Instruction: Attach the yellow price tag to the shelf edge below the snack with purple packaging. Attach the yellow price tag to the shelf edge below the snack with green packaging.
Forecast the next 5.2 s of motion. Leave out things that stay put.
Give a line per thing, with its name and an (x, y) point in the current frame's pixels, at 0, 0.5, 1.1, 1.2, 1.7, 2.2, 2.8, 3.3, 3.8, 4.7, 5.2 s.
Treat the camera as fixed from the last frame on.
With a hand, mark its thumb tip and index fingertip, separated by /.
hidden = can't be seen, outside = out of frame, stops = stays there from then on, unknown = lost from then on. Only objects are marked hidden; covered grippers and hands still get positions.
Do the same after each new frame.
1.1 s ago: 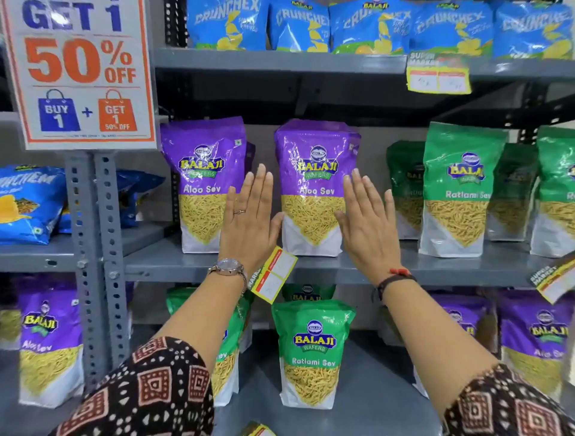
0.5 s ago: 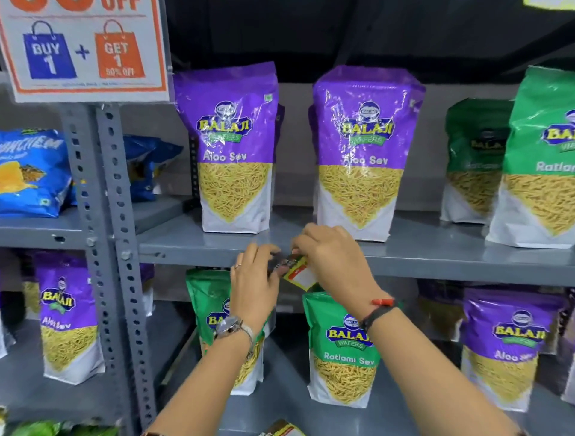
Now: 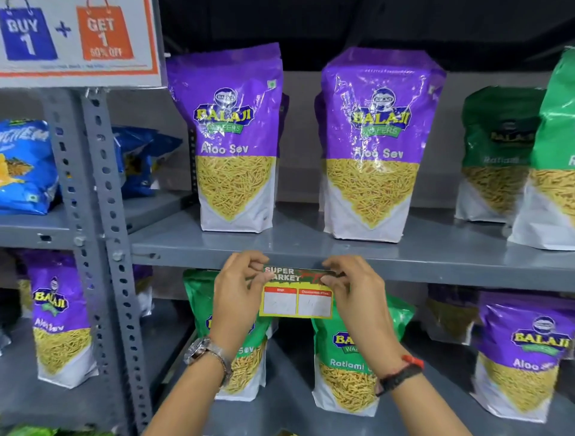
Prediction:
yellow price tag: (296, 293) (297, 285) (297, 278) (300, 278) (300, 278) (300, 278) (300, 278) (300, 278) (300, 278) hidden hidden
left hand: (267, 272)/(273, 264) (267, 264)/(270, 265) (263, 259)/(247, 255) (250, 293)/(238, 299) outside outside outside outside (273, 435)/(260, 429) outside outside
right hand: (332, 277)/(319, 269) (331, 265)/(324, 268) (331, 261)/(338, 259) (318, 311)/(319, 314) outside outside outside outside outside outside outside

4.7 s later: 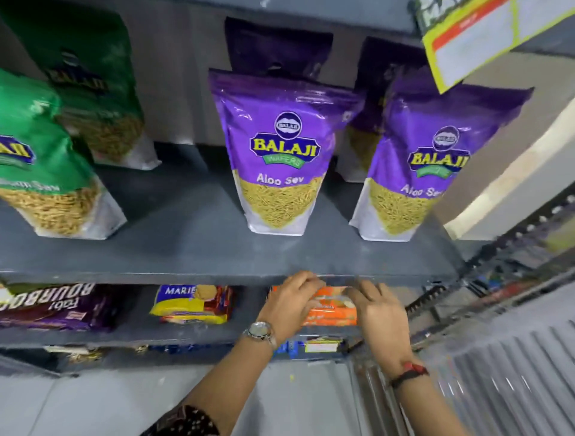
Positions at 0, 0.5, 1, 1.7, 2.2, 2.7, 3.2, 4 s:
yellow price tag: (332, 294) (326, 301) (331, 293) (337, 291) (455, 348) (455, 348) (455, 348) hidden
yellow price tag: (490, 29) (490, 29) (490, 29) (490, 29) (490, 29) (457, 56) (433, 101) (441, 72)
left hand: (320, 298)/(320, 285) (300, 293)/(306, 290) (302, 283)/(309, 284) (310, 272)/(305, 271) outside (434, 13)/outside (420, 40)/(433, 39) outside
right hand: (357, 306)/(349, 300) (352, 291)/(348, 292) (358, 281)/(353, 282) (359, 273)/(364, 263) outside outside (523, 56)/(537, 51) (534, 0)/outside

